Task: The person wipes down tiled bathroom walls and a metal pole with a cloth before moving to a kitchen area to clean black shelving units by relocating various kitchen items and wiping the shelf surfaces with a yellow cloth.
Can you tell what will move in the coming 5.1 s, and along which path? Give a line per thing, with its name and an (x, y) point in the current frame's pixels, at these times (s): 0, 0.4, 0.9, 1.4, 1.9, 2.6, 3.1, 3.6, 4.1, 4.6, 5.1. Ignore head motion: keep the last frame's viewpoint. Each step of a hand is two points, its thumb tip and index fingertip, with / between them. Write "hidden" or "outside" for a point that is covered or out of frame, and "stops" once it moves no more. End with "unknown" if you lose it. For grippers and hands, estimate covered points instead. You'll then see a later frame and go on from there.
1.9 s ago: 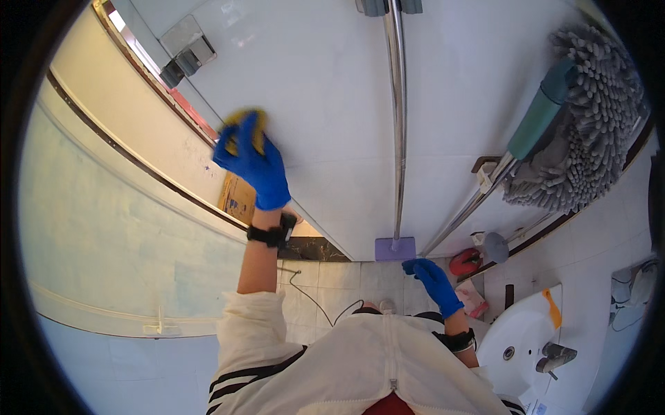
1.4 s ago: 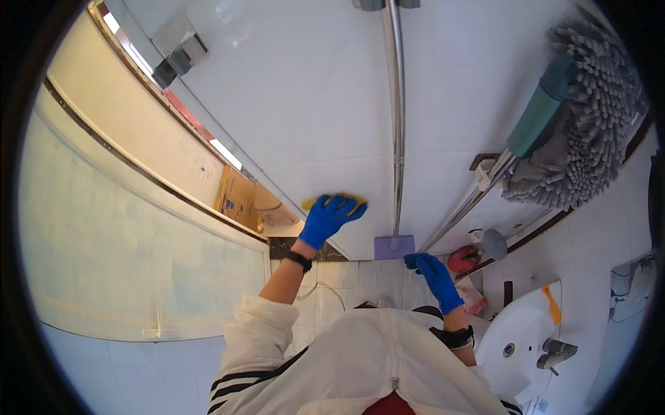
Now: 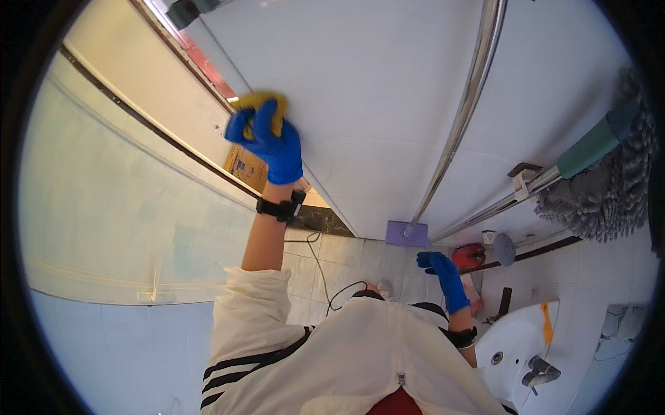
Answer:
yellow cleaning cloth: (258, 108) (319, 194) (403, 204) (393, 198) (343, 195) (393, 184) (381, 167) (336, 236) (329, 239) (328, 247) (333, 247)
left hand: (281, 130)/(276, 115) (330, 196)/(322, 188) (390, 190)/(379, 183) (381, 191)/(369, 185) (342, 187)/(350, 182) (394, 198)/(394, 186) (381, 177)/(380, 158) (358, 244)/(356, 228) (347, 244)/(341, 224) (336, 245)/(335, 229) (346, 246)/(341, 229)
right hand: (434, 258)/(422, 257) (440, 256)/(428, 255) (440, 259)/(428, 255) (459, 270)/(449, 265) (460, 275)/(449, 270) (462, 277)/(450, 271) (468, 286)/(459, 278) (499, 310)/(506, 318) (474, 345)/(480, 353) (441, 340)/(443, 347) (431, 346)/(428, 354)

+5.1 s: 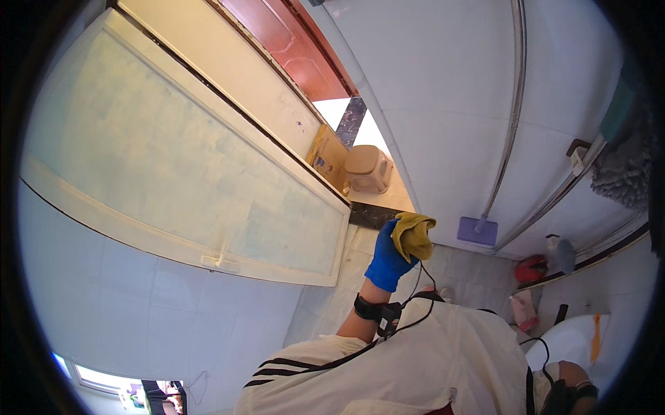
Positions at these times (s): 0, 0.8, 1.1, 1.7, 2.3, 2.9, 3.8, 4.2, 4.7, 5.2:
yellow cleaning cloth: (414, 237) (429, 235) (422, 236) (422, 230) (481, 259) (524, 248) (488, 266) (481, 250) (484, 249) (487, 255)
left hand: (426, 237)/(423, 220) (436, 239)/(432, 221) (416, 228)/(423, 217) (405, 216)/(425, 212) (473, 256)/(480, 225) (460, 254)/(471, 241) (460, 257)/(466, 248) (465, 238)/(477, 229) (465, 238)/(477, 227) (464, 240)/(468, 228)
right hand: (495, 320)/(492, 322) (498, 335)/(486, 337) (530, 354)/(525, 355) (544, 384)/(541, 391) (503, 245)/(507, 230) (544, 236)/(543, 227) (523, 245)/(518, 236) (535, 235)/(497, 235) (485, 263)/(486, 236) (517, 259)/(511, 244)

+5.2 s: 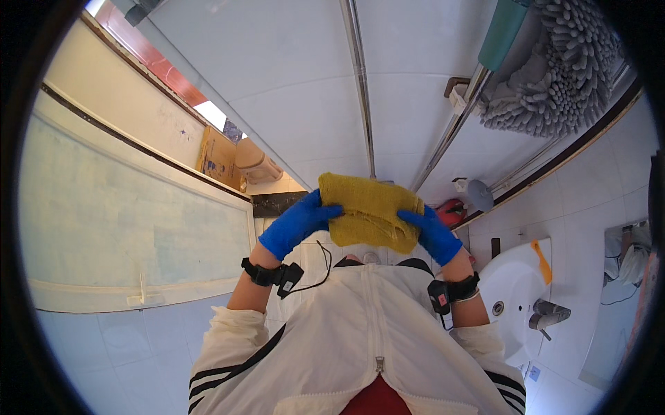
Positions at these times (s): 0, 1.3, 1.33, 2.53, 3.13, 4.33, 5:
yellow cleaning cloth: (371, 212) (398, 188) (400, 188) (363, 220) (378, 226) outside (405, 37)
left hand: (339, 204)/(343, 191) (341, 171)/(353, 170) (342, 170)/(354, 170) (340, 193)/(369, 195) (369, 215)/(376, 201) (332, 190)/(340, 173) (332, 196)/(339, 177)
right hand: (406, 207)/(397, 195) (463, 190)/(428, 177) (463, 192)/(427, 178) (362, 228)/(366, 208) (383, 214)/(374, 196) (397, 18)/outside (402, 70)/(391, 25)

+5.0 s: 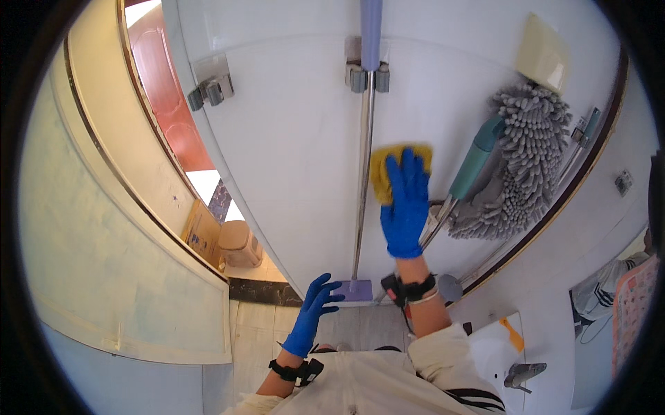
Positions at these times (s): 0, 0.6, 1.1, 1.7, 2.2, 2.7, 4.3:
yellow cleaning cloth: (399, 169) (379, 240) (375, 196) (360, 210) (354, 212) (322, 186) (336, 296)
left hand: (326, 291)/(331, 276) (318, 284)/(324, 270) (312, 288)/(319, 276) (317, 280)/(323, 268) (338, 221)/(330, 206) (315, 189)/(310, 179) (331, 297)/(336, 290)
right hand: (392, 194)/(390, 160) (389, 248)/(388, 229) (379, 208)/(378, 187) (373, 211)/(373, 191) (372, 216)/(370, 198) (391, 220)/(396, 205) (343, 290)/(347, 270)

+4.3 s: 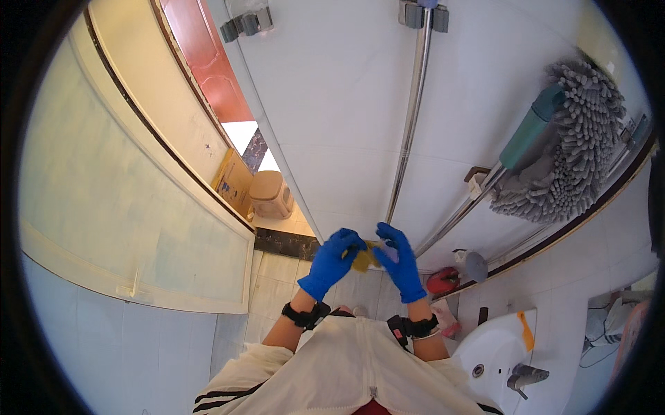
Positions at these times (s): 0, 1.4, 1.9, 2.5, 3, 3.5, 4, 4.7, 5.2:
yellow cleaning cloth: (363, 255) (336, 204) (343, 222) (338, 182) (356, 229) (305, 197) (307, 217) (252, 70) (234, 68)
left hand: (357, 255)/(364, 249) (339, 204)/(342, 201) (349, 232)/(348, 227) (337, 186)/(344, 180) (361, 229)/(362, 224) (298, 190)/(306, 189) (296, 205)/(304, 200) (235, 67)/(241, 58) (208, 72)/(217, 58)
right hand: (371, 250)/(378, 229) (423, 286)/(419, 281) (417, 285)/(413, 278) (435, 283)/(429, 278) (443, 289)/(436, 285) (431, 274)/(423, 269) (444, 286)/(435, 283) (437, 278)/(430, 274) (430, 271)/(422, 271)

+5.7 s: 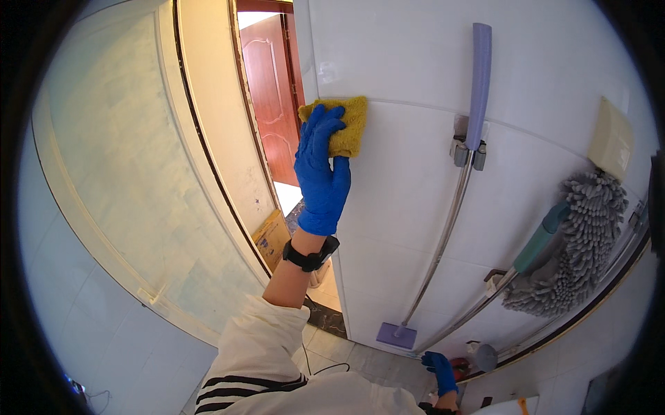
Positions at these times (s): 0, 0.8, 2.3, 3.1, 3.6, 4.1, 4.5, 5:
yellow cleaning cloth: (341, 124) (301, 296) (270, 316) (423, 158) (423, 309) (426, 221) (414, 310) (444, 272)
purple flat mop with metal pole: (451, 220) (449, 218) (444, 220) (502, 313) (508, 324) (514, 320) (517, 330) (498, 328)
left hand: (337, 149)/(341, 124) (293, 312)/(286, 301) (265, 325)/(258, 315) (424, 190)/(434, 173) (419, 316)/(426, 313) (432, 259)/(441, 245) (410, 320)/(420, 316) (427, 295)/(439, 289)
right hand: (435, 354)/(427, 354) (438, 225)/(442, 216) (454, 207)/(443, 209) (512, 316)/(495, 306) (517, 330)/(501, 320) (526, 326)/(514, 314) (525, 338)/(516, 321) (513, 338)/(498, 323)

